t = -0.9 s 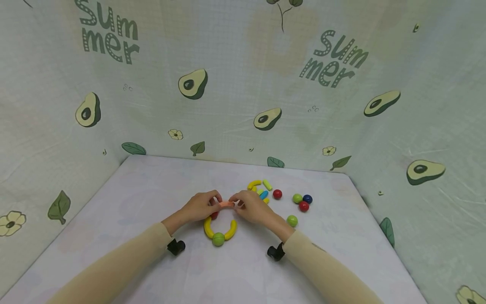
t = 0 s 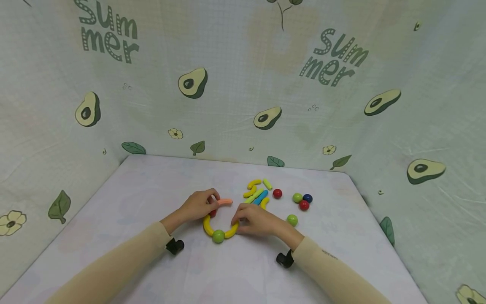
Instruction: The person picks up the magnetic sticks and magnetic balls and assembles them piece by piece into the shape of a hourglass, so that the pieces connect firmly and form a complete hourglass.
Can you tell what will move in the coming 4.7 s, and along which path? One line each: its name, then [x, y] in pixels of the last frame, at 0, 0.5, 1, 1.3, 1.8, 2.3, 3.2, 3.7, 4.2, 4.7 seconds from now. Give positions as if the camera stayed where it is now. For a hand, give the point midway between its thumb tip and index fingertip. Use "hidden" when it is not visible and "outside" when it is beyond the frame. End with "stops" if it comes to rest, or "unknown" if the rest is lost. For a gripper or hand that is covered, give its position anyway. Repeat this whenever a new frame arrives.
green magnetic ball: [292, 220] [292, 220] [292, 220] [292, 220] [292, 220] [292, 220] [287, 217] [261, 209] [243, 211] [238, 207]
right hand: [234, 232] [240, 234] [241, 232] [244, 231] [274, 223] [293, 225] [287, 221] [262, 213] [242, 215] [236, 211]

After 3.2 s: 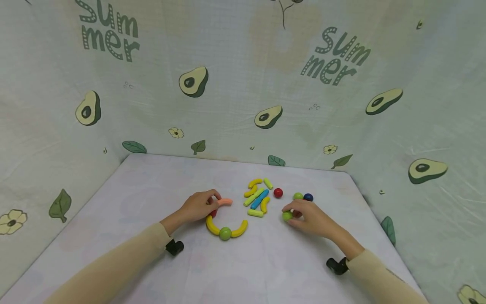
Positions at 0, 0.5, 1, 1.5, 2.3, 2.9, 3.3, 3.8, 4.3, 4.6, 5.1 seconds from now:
green magnetic ball: [288, 216] [262, 208] [244, 210] [239, 207] [236, 206] [237, 207] [237, 207] [237, 207] [237, 207] stops
right hand: [288, 220] [262, 213] [243, 214] [237, 211] [235, 209] [245, 214] [247, 225] [245, 232] [246, 231] [246, 226] [249, 218]

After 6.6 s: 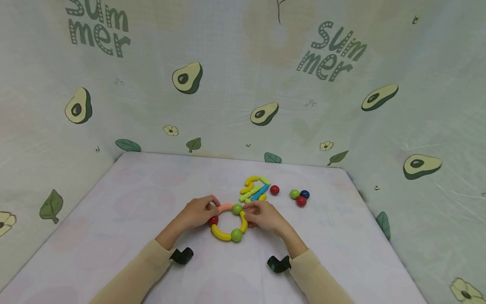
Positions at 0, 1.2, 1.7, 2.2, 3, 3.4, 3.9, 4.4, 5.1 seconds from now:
left hand: [219, 212] [222, 222] stops
right hand: [244, 215] [247, 217] [247, 219] [257, 210] [252, 209] stops

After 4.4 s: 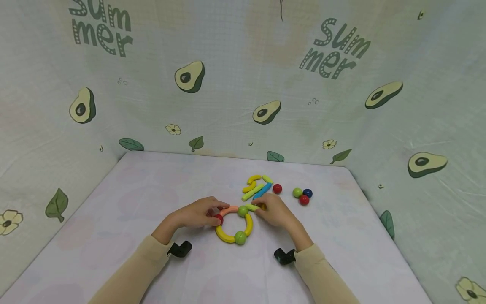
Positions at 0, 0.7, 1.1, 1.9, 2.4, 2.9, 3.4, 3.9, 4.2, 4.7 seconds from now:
pink curved magnetic stick: [229, 209] [229, 209] [229, 209] [229, 211] [228, 212] [224, 216] [221, 215] [217, 220] stops
green magnetic ball: [243, 211] [243, 212] [243, 211] [243, 212] [242, 212] [237, 211] [233, 208] [228, 211] stops
short light green magnetic stick: [253, 208] [254, 203] [253, 201] [247, 200] [245, 203] [239, 201] [233, 198] [229, 201] stops
left hand: [226, 218] [225, 219] [226, 218] [227, 220] [227, 222] [226, 222] [225, 221] [225, 203] stops
right hand: [254, 210] [255, 207] [254, 205] [249, 205] [246, 206] [241, 204] [235, 202] [232, 204] [230, 206] [236, 204]

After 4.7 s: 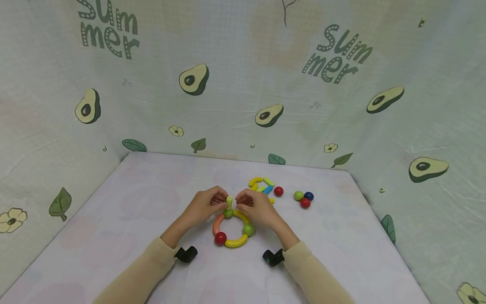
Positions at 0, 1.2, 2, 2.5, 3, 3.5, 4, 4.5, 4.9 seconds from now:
short light green magnetic stick: hidden [249, 198] [248, 199] [248, 198] [250, 196] [252, 200] [253, 209] [249, 217] [249, 218]
right hand: [238, 206] [249, 201] [247, 203] [246, 201] [248, 199] [252, 204] [253, 213] [251, 220] [251, 221]

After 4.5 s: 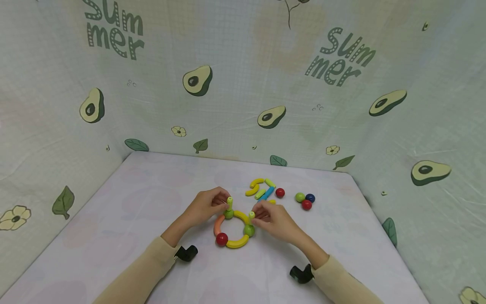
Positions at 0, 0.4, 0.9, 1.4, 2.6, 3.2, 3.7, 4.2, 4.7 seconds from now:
short light green magnetic stick: [251, 218] [251, 219] [252, 211] [250, 205] stops
right hand: [253, 221] [252, 222] [253, 214] [251, 207] [261, 200] [263, 205] [260, 206] stops

